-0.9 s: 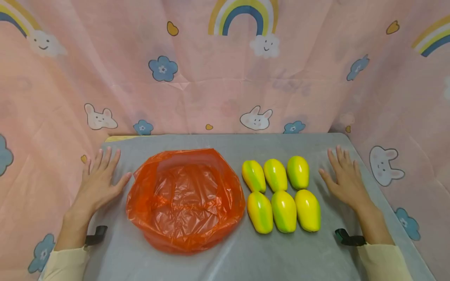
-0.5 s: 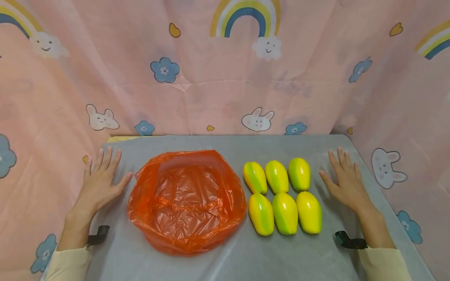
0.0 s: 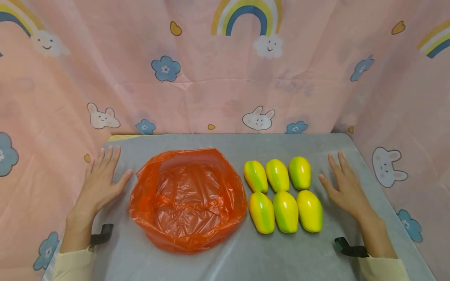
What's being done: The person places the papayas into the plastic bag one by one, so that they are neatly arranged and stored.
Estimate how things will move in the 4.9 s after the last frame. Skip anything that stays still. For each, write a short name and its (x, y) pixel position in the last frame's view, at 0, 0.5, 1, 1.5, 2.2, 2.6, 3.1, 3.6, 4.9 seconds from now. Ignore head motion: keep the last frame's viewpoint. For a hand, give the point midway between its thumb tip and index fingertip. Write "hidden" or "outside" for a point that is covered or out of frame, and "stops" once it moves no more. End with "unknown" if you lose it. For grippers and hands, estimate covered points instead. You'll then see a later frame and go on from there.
yellow-green papaya: (310, 211) (310, 211) (310, 211) (310, 211) (310, 211) (311, 208) (311, 199) (293, 190) (253, 180)
left hand: (134, 160) (147, 159) (163, 178) (164, 178) (162, 176) stops
right hand: (330, 165) (323, 175) (318, 185) (313, 194) (310, 200) (314, 197) (315, 189) (299, 182) (258, 172)

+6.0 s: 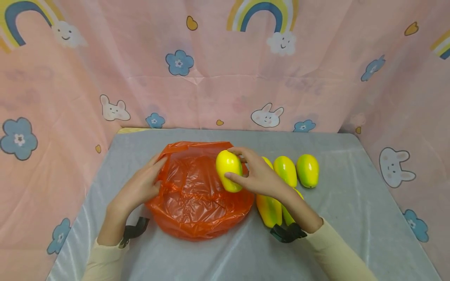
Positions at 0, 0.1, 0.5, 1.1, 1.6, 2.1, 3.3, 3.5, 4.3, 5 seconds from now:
yellow-green papaya: (229, 171) (226, 171) (216, 170) (200, 170) (189, 169) (181, 171) (176, 172) stops
right hand: (233, 163) (230, 163) (219, 163) (204, 162) (192, 162) (185, 162) (183, 164) (187, 165) (197, 166) (230, 170)

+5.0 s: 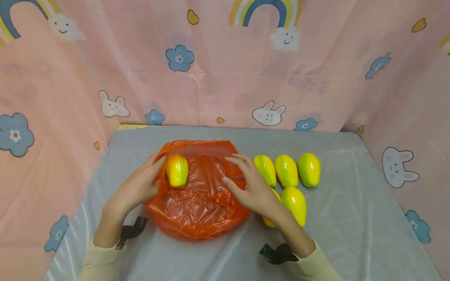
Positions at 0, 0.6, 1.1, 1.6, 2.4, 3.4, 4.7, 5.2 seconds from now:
right hand: (231, 170) (255, 176) (283, 179) (296, 185) (331, 189) (313, 192) (301, 200) (298, 198)

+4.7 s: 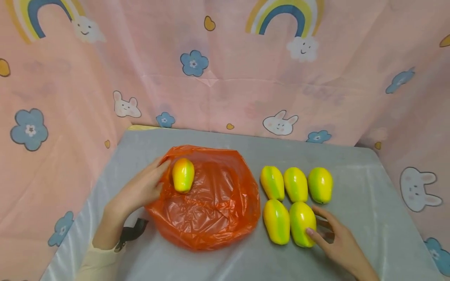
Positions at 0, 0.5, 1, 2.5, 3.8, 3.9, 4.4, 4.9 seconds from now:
yellow-green papaya: (303, 224) (302, 224) (307, 223) (272, 186) (217, 174) (216, 174) (208, 173) (204, 171)
left hand: (175, 170) (175, 171) (176, 170) (178, 171) stops
right hand: (311, 214) (308, 212) (312, 210) (280, 178) (223, 167) (221, 167) (213, 168) (210, 164)

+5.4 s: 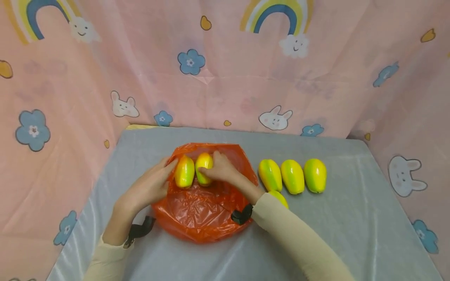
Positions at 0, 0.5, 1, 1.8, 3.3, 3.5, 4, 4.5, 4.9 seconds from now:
yellow-green papaya: (279, 200) (279, 200) (279, 200) (279, 200) (279, 200) (279, 200) (275, 208) (273, 209) (271, 211)
right hand: (212, 162) (213, 161) (216, 162) (232, 170) (280, 191) (284, 193) (281, 200) stops

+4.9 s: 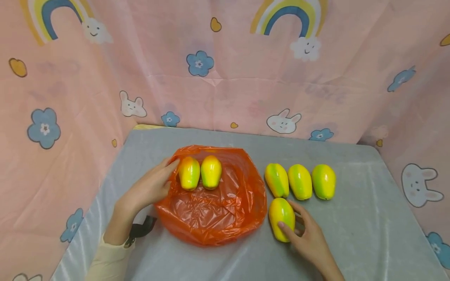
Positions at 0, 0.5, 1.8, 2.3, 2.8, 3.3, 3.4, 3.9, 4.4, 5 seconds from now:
yellow-green papaya: (282, 219) (283, 219) (276, 198) (261, 188) (251, 183) (239, 178) (237, 178) (229, 174) (226, 171) (227, 170)
right hand: (287, 208) (290, 208) (284, 187) (270, 182) (260, 176) (250, 171) (247, 170) (239, 165) (234, 163) (234, 160)

